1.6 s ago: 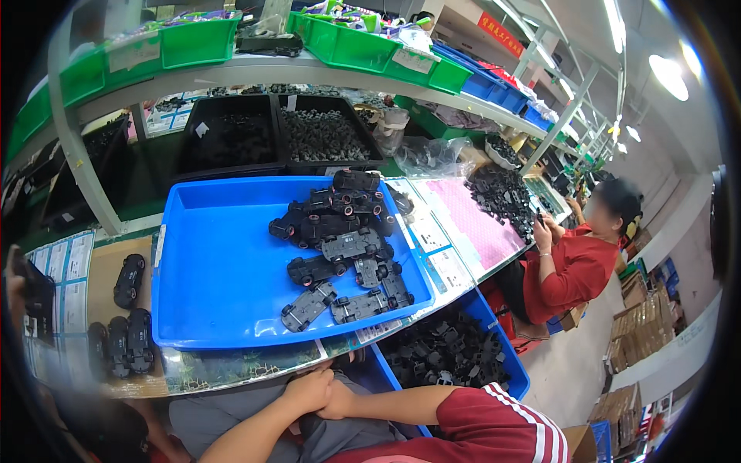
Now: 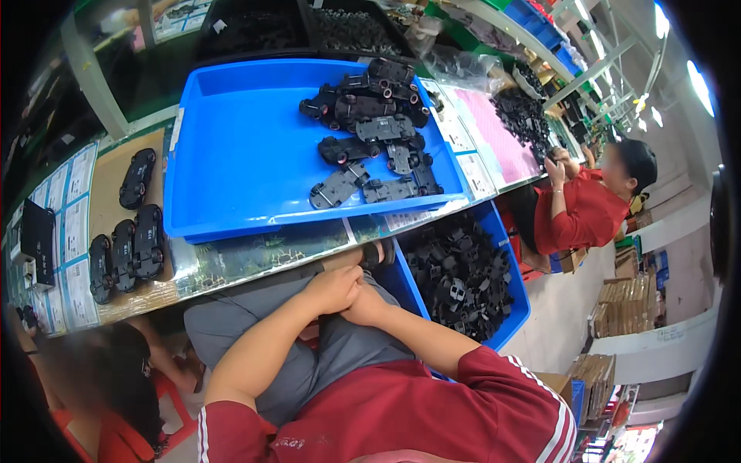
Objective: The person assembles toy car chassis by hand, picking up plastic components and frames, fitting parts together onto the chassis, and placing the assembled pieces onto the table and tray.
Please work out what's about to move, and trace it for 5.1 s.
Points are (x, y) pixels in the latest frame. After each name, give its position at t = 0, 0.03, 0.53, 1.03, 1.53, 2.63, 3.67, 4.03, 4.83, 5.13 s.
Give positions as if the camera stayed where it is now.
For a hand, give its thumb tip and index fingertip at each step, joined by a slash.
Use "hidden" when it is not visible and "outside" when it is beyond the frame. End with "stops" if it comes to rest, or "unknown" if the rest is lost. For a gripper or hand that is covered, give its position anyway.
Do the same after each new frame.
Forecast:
black toy car chassis: (384, 127) (384, 127) (386, 131) (449, 141) (464, 180) hidden hidden hidden hidden hidden
black toy car with body shell: hidden hidden hidden (505, 164) (505, 164) (499, 160) (470, 219) (387, 287) (225, 320) (107, 323)
left hand: (357, 285)/(357, 281) (356, 285)/(356, 280) (352, 291)/(352, 287) (345, 291)/(347, 286) (348, 292)/(350, 287) (345, 287)/(347, 282) (389, 292)/(389, 284) (373, 295)/(371, 278) (253, 333)/(216, 303) (126, 328)/(102, 317)
right hand: (342, 306)/(340, 297) (343, 307)/(341, 299) (404, 151)/(406, 121) (452, 153)/(465, 136) (467, 197)/(477, 185) (505, 175)/(504, 159) (466, 239)/(471, 230) (383, 316)/(391, 281) (354, 295)/(363, 296) (351, 296)/(360, 297)

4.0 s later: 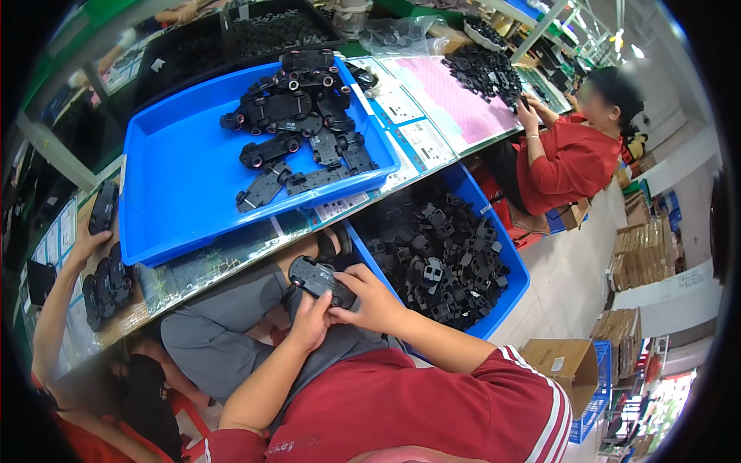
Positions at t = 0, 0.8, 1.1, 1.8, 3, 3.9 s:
black toy car with body shell: (321, 281) (169, 327) (95, 342) (85, 314) stops
black toy car chassis with wheels: (307, 61) (307, 61) (307, 61) (307, 61) (317, 72) (411, 86)
left hand: (328, 289)/(328, 272) (212, 339)/(181, 316) (117, 348)/(100, 342) (89, 341)/(80, 344) (232, 305)/(227, 306) (234, 304)/(228, 304)
right hand: (339, 310)/(340, 273) (318, 291)/(328, 291) (316, 293)/(326, 292) (314, 289)/(321, 289) (326, 88)/(337, 79) (398, 97)/(399, 89)

